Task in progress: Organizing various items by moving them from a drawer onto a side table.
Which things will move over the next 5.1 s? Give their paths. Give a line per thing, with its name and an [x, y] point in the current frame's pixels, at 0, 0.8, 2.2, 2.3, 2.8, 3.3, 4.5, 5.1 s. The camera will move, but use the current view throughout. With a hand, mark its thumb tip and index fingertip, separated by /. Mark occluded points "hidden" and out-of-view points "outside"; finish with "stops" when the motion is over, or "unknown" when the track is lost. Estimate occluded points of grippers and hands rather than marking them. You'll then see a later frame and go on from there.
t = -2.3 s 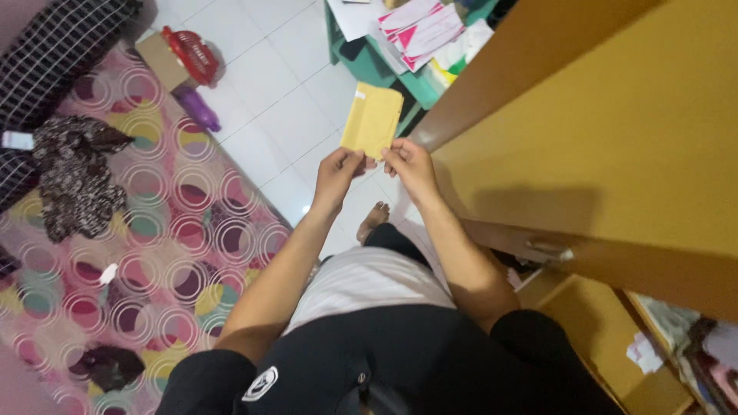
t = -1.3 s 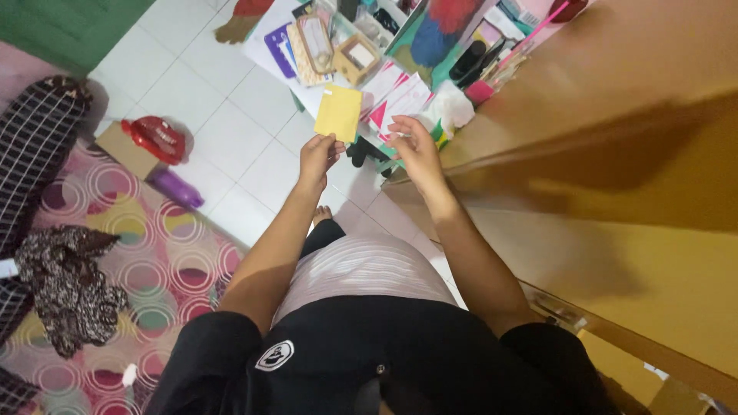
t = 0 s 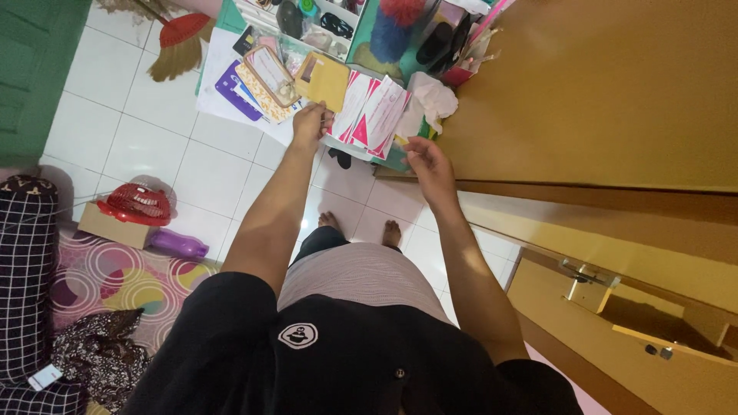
yellow envelope: [327, 83] [336, 90] [324, 178] [324, 178] [324, 178] [324, 178] hidden hidden
left hand: [324, 102]/[329, 108] [334, 108]/[337, 98] [287, 295]/[282, 198] [277, 290]/[272, 194] [262, 270]/[260, 193] [321, 267]/[315, 178] [538, 180]/[536, 157] [550, 187]/[551, 171]
right hand: [411, 154]/[408, 141] [408, 153]/[407, 131] [363, 204]/[338, 126] [355, 199]/[328, 123] [343, 199]/[318, 127] [421, 216]/[402, 127] [570, 151]/[582, 128] [573, 128]/[599, 111]

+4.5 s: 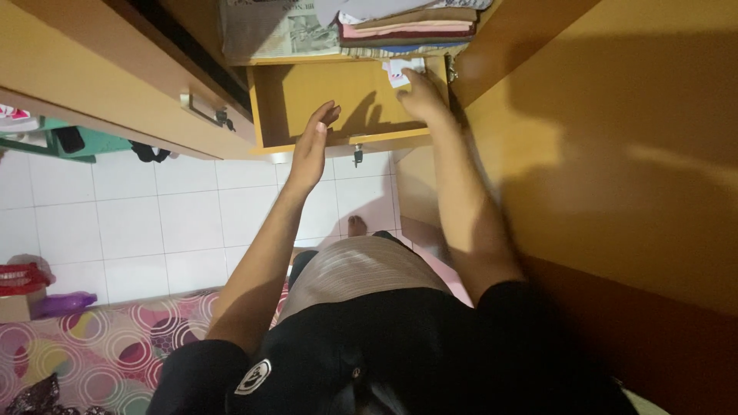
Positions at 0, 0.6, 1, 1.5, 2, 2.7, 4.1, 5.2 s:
stack of small white envelopes with striped edges: [402, 71] hidden hidden hidden [381, 96] [335, 118] [126, 194] [90, 169]
left hand: [321, 122]/[331, 103] [341, 128]/[351, 113] [340, 130]/[351, 117] [339, 127]/[351, 116] [359, 120]/[363, 117] [335, 133]/[345, 117] [129, 202]/[139, 193] [93, 180]/[88, 175]
right hand: [398, 93]/[405, 68] [400, 71]/[422, 48] [412, 49]/[426, 36] [420, 35]/[423, 37] [394, 112]/[385, 102] [364, 137]/[350, 122] [160, 201]/[151, 183] [117, 170]/[111, 155]

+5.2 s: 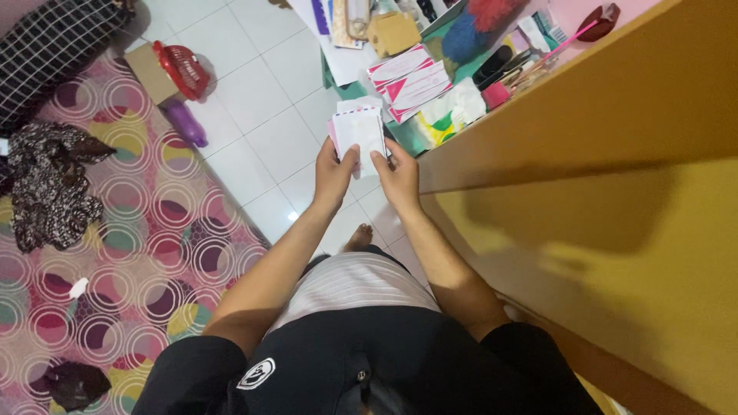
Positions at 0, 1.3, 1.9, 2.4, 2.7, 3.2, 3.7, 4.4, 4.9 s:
stack of small white envelopes with striped edges: [359, 135] [403, 24] [406, 22] [393, 36] stops
left hand: [356, 148]/[353, 138] [396, 26]/[401, 9] [398, 28]/[395, 2] [403, 38]/[407, 13] [395, 57]/[402, 28] [363, 129]/[369, 93] [313, 137]/[320, 98] [293, 161]/[306, 120] [404, 192]/[417, 169]
right hand: [373, 154]/[376, 138] [424, 90]/[438, 76] [418, 88]/[432, 72] [419, 88]/[449, 61] [419, 102]/[454, 67] [400, 138]/[423, 97] [364, 149]/[384, 103] [353, 181]/[378, 147] [449, 243]/[472, 224]

